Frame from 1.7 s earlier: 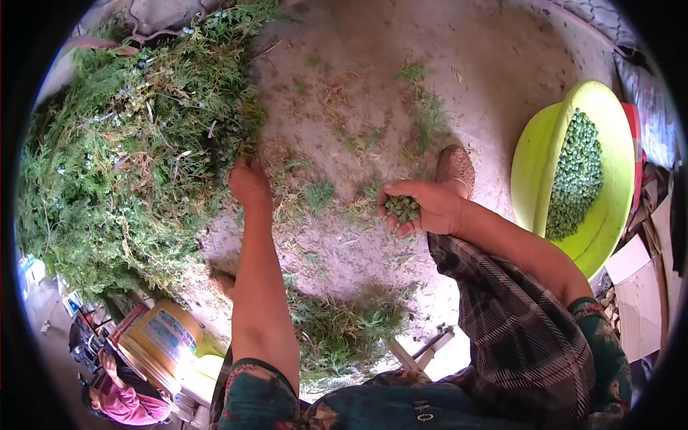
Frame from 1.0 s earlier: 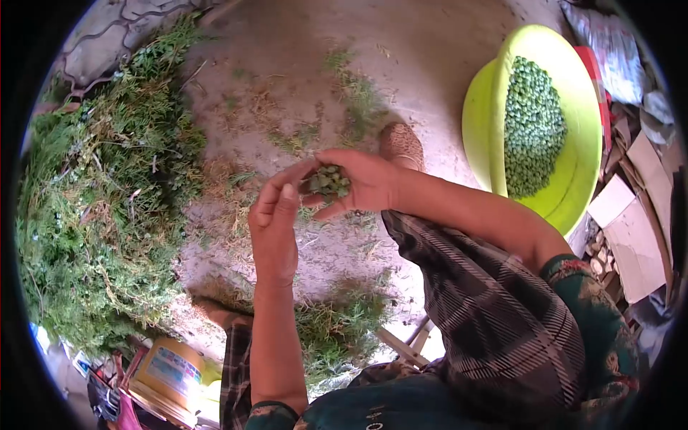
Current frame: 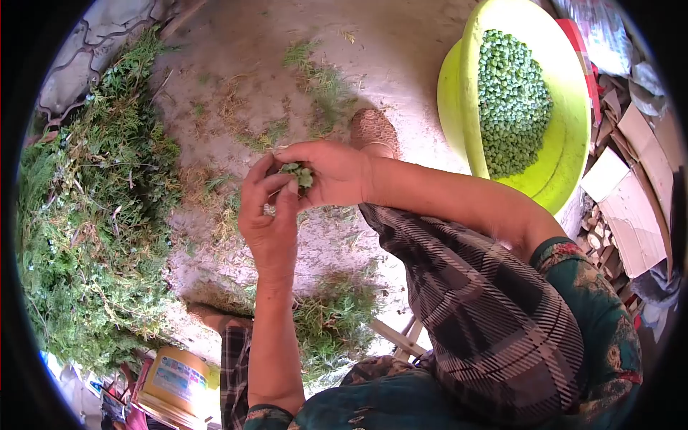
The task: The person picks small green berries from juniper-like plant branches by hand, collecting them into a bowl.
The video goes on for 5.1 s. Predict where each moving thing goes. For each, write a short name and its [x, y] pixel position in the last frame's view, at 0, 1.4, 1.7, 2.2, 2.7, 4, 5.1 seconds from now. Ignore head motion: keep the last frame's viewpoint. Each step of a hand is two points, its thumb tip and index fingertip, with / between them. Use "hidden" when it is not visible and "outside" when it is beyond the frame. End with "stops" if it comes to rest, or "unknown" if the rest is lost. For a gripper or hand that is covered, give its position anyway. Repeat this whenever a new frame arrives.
handful of green berries: [297, 175] [306, 180] [301, 170] [547, 62] hidden hidden hidden
left hand: [296, 186]/[295, 180] [294, 187]/[289, 177] [288, 188]/[287, 185] [226, 195]/[203, 176] [359, 315]/[356, 289] [222, 231]/[203, 220] [123, 246]/[111, 243]
right hand: [282, 152]/[275, 165] [289, 152]/[283, 167] [291, 140]/[282, 158] [554, 43]/[539, 38] [320, 168]/[313, 157] [324, 156]/[323, 153] [322, 158]/[319, 153]

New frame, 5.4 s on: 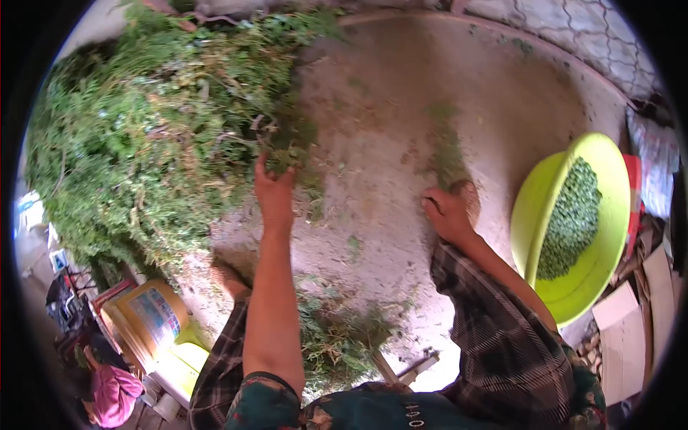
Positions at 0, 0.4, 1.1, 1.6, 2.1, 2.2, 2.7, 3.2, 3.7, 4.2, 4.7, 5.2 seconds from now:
handful of green berries: hidden hidden hidden hidden hidden hidden hidden hidden [422, 196] [411, 204] [424, 198] [415, 211]
small flat green sprig: hidden hidden [441, 109] [442, 118] [421, 142] [415, 148] [406, 165] [412, 160] stops
leafy juniper branch: [282, 145] [294, 160] hidden hidden hidden hidden hidden hidden hidden hidden hidden hidden
left hand: [292, 170]/[276, 155] [295, 189]/[293, 183] [341, 187]/[342, 173] [322, 190]/[324, 186] [365, 170]/[366, 161] [383, 166]/[384, 156] [405, 174]/[403, 167] [410, 185]/[410, 172] [380, 162]/[372, 160] [401, 189]/[397, 181] [384, 196]/[382, 190] [341, 178]/[337, 167]
right hand: [427, 203]/[425, 197] [426, 202]/[425, 194] [399, 160]/[395, 153] [446, 105]/[446, 102] [434, 134]/[426, 133] [429, 139]/[421, 139] [418, 179]/[408, 157] [431, 174]/[423, 155] [419, 181]/[415, 185] [411, 187]/[399, 194] [421, 185]/[413, 191] [405, 189]/[404, 201]

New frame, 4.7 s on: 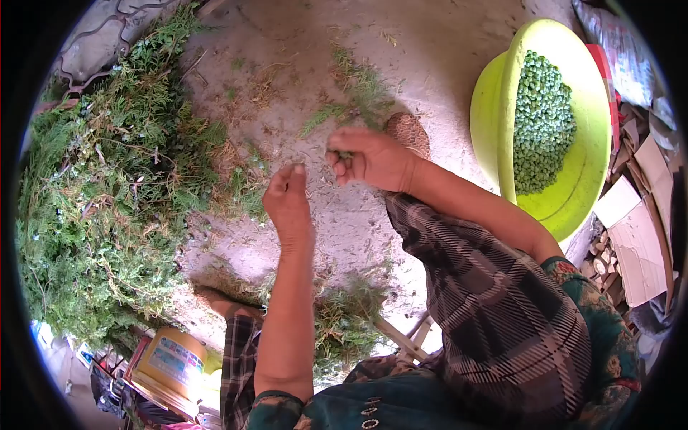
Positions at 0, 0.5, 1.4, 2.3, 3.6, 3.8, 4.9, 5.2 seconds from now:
handful of green berries: [345, 156] [341, 174] [319, 158] [334, 162] [327, 183] hidden hidden hidden
left hand: [305, 169]/[304, 163] [262, 166]/[253, 156] [287, 168]/[290, 163] [268, 164]/[273, 164] [252, 176]/[244, 173] [301, 189]/[295, 176] [329, 230]/[334, 221] [265, 228]/[264, 225]
right hand: [335, 144]/[331, 153] [318, 155]/[326, 168] [300, 166]/[302, 165] [326, 148]/[321, 159] [301, 170]/[311, 183] [302, 179]/[310, 190] [322, 164]/[332, 169] [325, 173]/[333, 178]

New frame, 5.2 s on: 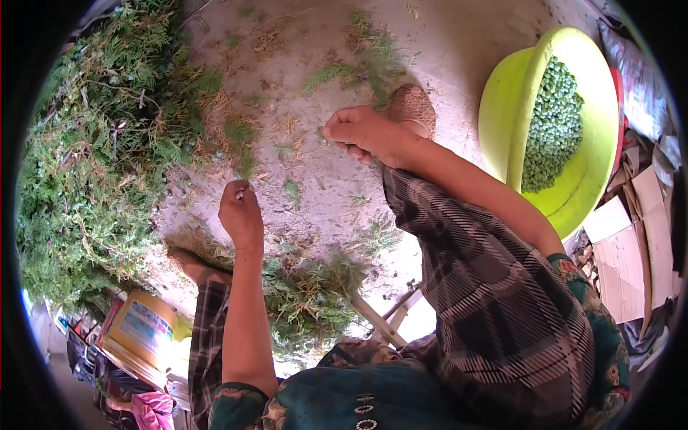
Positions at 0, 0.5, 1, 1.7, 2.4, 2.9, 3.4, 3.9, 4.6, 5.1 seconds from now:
handful of green berries: hidden hidden hidden [317, 162] [302, 160] [313, 146] [315, 151] [316, 152] [292, 138] [297, 133]
small juniper sprig with berries: hidden hidden hidden hidden hidden hidden hidden [186, 148] [244, 157] [257, 152]
left hand: [248, 188]/[247, 185] [243, 188]/[227, 175] [240, 192]/[228, 182] [229, 161]/[221, 156] [267, 165]/[263, 153] [262, 156]/[258, 148] [259, 164]/[252, 150] [198, 149]/[189, 152] [243, 154]/[246, 147] [262, 147]/[267, 141]
right hand: [323, 132]/[331, 140] [324, 136]/[329, 143] [288, 146]/[295, 156] [289, 148]/[295, 161] [271, 149]/[273, 157] [289, 132]/[286, 141] [296, 138]/[292, 153] [289, 138]/[296, 151] [265, 155]/[277, 152] [275, 151]/[289, 146]

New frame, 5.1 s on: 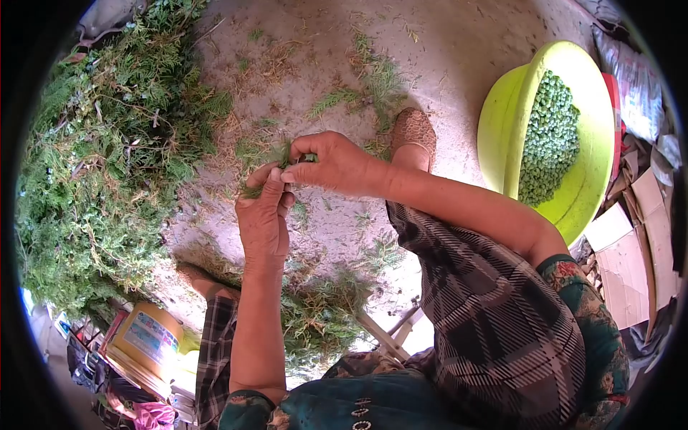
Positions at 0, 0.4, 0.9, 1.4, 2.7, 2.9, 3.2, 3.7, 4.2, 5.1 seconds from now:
handful of green berries: [306, 158] [327, 193] [330, 177] [318, 187] [327, 179] [322, 179] [321, 178] [314, 173] [311, 161] [319, 195]
small juniper sprig with berries: [269, 175] [251, 163] [285, 158] [285, 163] hidden hidden hidden hidden hidden hidden
left hand: [274, 171]/[278, 165] [250, 163]/[251, 163] [283, 160]/[284, 156] [275, 172]/[277, 159] [183, 235]/[183, 226] [224, 209]/[227, 200] [222, 195]/[221, 187] [202, 226]/[198, 226] [309, 184]/[306, 179] [280, 182]/[280, 185]
right hand: [286, 175]/[299, 170] [300, 194]/[301, 203] [299, 164]/[305, 174] [290, 175]/[301, 182] [305, 163]/[311, 177] [303, 160]/[301, 174] [307, 158]/[300, 177] [306, 148]/[290, 165] [305, 135]/[289, 145] [293, 181]/[297, 192]

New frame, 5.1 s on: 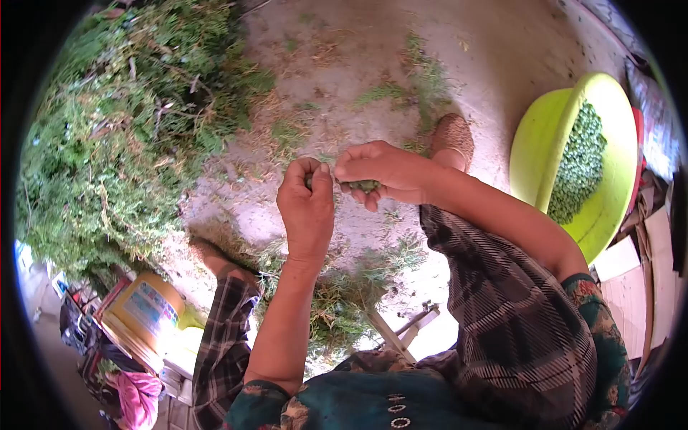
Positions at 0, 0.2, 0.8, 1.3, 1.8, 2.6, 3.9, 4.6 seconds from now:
handful of green berries: [363, 185] [367, 181] [367, 173] [365, 171] [392, 148] hidden hidden hidden
leafy juniper branch: hidden hidden hidden hidden [162, 127] [168, 152] [257, 178] [233, 176]
left hand: [323, 167]/[323, 170] [291, 198]/[294, 198] [221, 181]/[219, 176] [245, 181]/[244, 181] [173, 142]/[151, 136] [162, 170]/[147, 163] [243, 193]/[239, 186] [211, 185]/[203, 194]
right hand: [340, 167]/[340, 179] [350, 162]/[343, 174] [350, 149]/[346, 167] [351, 150]/[344, 162] [380, 118]/[366, 139] [602, 124]/[600, 116] [414, 139]/[412, 133] [416, 138]/[412, 130]

